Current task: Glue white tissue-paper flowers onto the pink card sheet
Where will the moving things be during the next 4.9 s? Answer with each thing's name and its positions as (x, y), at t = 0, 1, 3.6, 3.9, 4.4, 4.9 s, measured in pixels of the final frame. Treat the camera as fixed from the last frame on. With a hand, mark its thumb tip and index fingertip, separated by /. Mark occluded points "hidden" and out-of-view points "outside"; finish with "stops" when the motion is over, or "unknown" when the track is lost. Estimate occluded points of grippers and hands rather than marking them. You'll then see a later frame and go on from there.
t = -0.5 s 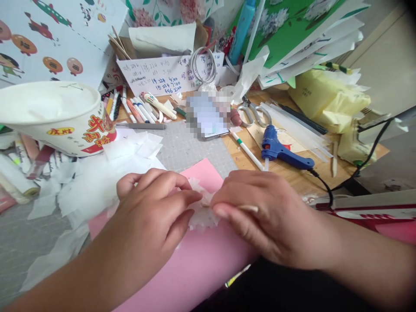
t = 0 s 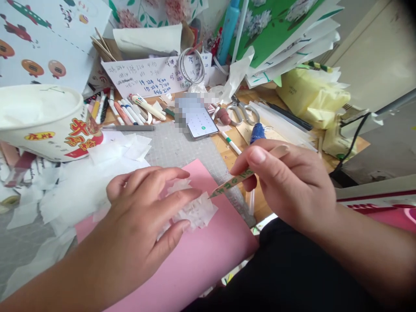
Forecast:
wooden craft stick with green print: (247, 173) (246, 187) (267, 203) (272, 204) (272, 192) (243, 200)
small white tissue square: hidden hidden (148, 184) (208, 203) (210, 208) (205, 205)
left hand: (177, 212)/(198, 198) (186, 224)/(203, 211) (140, 180)/(140, 189) (199, 196)/(200, 204) (204, 205)/(206, 218) (195, 210)/(202, 213)
right hand: (238, 151)/(248, 192) (224, 176)/(260, 203) (256, 198)/(252, 221) (258, 200)/(260, 226) (258, 181)/(264, 209) (226, 188)/(237, 210)

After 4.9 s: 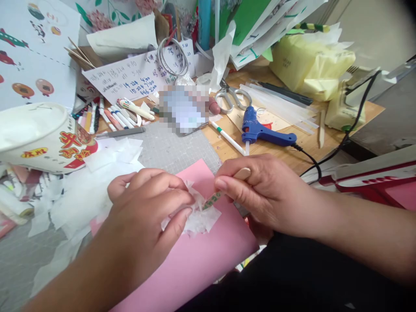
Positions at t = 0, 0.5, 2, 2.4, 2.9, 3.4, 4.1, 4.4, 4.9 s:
wooden craft stick with green print: (226, 190) (231, 175) (250, 223) (255, 221) (244, 226) (248, 235) (259, 215) (258, 215) (245, 216)
left hand: (185, 205)/(194, 207) (190, 213)/(197, 212) (200, 225)/(203, 191) (200, 224)/(203, 193) (200, 224)/(206, 195) (206, 228)/(206, 194) (204, 230)/(203, 192) (205, 228)/(201, 193) (190, 217)/(204, 199)
right hand: (205, 180)/(223, 201) (208, 160)/(245, 184) (268, 234)/(243, 232) (278, 237)/(253, 236) (263, 241)/(240, 232) (275, 254)/(249, 244) (290, 229)/(263, 229) (287, 225)/(263, 228) (260, 220)/(239, 223)

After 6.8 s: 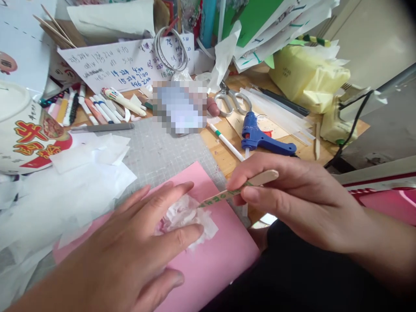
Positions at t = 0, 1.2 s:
left hand: (169, 251)/(199, 229) (174, 263)/(212, 235)
right hand: (234, 195)/(234, 198) (247, 201)/(242, 203)

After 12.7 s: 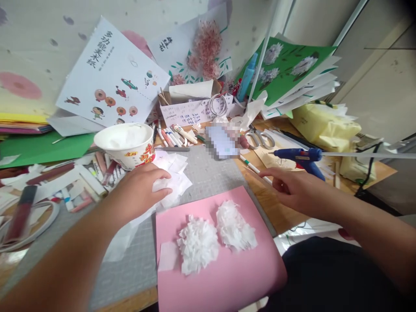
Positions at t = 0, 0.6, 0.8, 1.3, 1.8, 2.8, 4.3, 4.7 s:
wooden craft stick with green print: (261, 174) (303, 174) (289, 171) (256, 164) (270, 172) (330, 201) (279, 203) (297, 193)
small white tissue square: (166, 180) (184, 172) (213, 176) (232, 186) (244, 191) (259, 220) hidden hidden
left hand: (169, 189)/(167, 183) (181, 166)/(176, 170) (213, 170)/(204, 174) (226, 176)/(219, 177) (227, 190)/(236, 199) (246, 212)/(243, 226) unknown
right hand: (278, 194)/(256, 178) (289, 182)/(282, 175) (275, 175)/(269, 174) (242, 183)/(251, 177) (249, 186)/(257, 177) (303, 195)/(331, 225) (271, 215)/(276, 211) (293, 194)/(297, 194)

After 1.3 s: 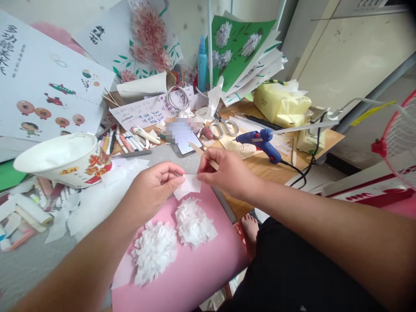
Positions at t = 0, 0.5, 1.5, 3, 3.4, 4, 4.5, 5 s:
wooden craft stick with green print: (207, 158) (218, 164) (250, 186) (229, 198) (241, 184) (241, 182) (242, 179) (245, 180)
small white tissue square: (188, 185) (197, 188) (218, 213) hidden hidden hidden hidden hidden
left hand: (181, 176)/(179, 177) (180, 191)/(189, 199) (203, 209)/(205, 221) unknown
right hand: (198, 179)/(204, 172) (202, 181)/(209, 171) (239, 183)/(263, 208) (224, 207)/(230, 201) (241, 182)/(244, 180) (236, 183)/(240, 183) (238, 180)/(241, 182) (240, 179)/(242, 182)

